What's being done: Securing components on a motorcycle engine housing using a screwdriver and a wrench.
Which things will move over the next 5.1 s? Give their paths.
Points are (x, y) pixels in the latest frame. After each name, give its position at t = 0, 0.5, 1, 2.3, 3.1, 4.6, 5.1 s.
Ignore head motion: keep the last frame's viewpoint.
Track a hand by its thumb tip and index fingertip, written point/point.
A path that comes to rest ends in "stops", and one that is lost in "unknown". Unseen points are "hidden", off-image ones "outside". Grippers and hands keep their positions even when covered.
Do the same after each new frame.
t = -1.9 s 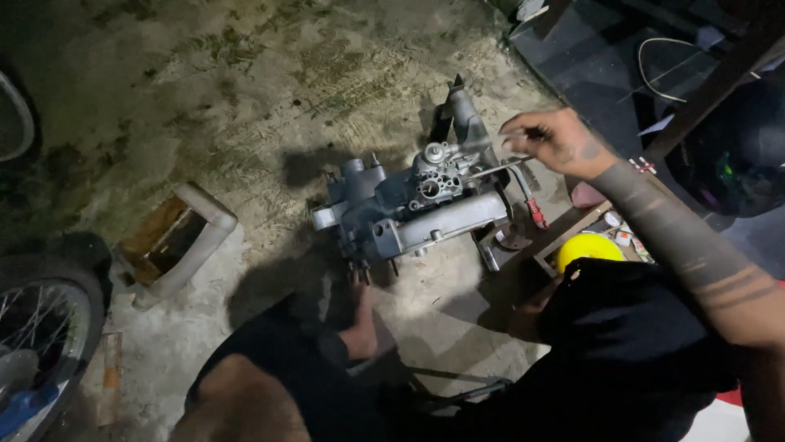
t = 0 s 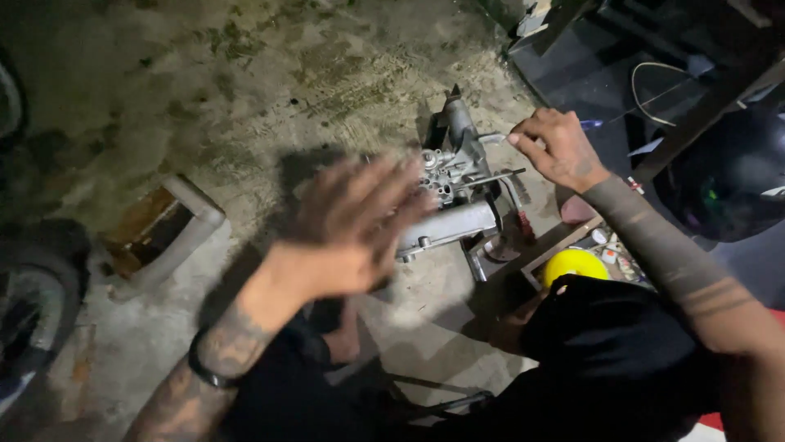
toothbrush-like tool with blue handle and white head: (525, 134) (495, 143) (489, 145) (495, 145) (500, 144) (502, 138) (495, 146)
left hand: (407, 245)/(436, 199) (416, 208)/(420, 144) (409, 200)/(424, 144) (428, 209)/(424, 156) stops
right hand: (509, 143)/(513, 148) (475, 158)/(480, 151) (471, 159)/(477, 153) (478, 163)/(484, 157) (480, 157)/(485, 152) (484, 153)/(492, 150) (479, 161)/(486, 157)

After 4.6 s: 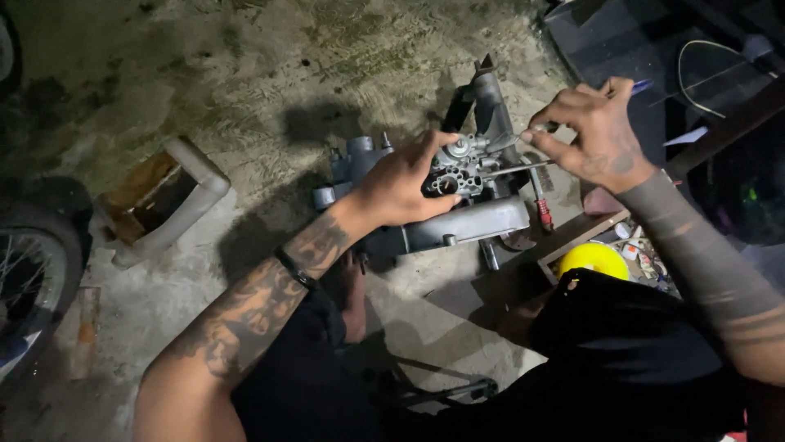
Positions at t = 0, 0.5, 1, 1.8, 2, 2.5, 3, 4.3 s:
toothbrush-like tool with blue handle and white head: (546, 128) (537, 137) (532, 137) (537, 142) (539, 145) (545, 139) (541, 137) (541, 133)
right hand: (524, 144)/(531, 140) (517, 153)/(525, 148) (509, 151)/(517, 147) (518, 158)/(528, 150) (523, 161)/(531, 154) (523, 156)/(534, 149) stops

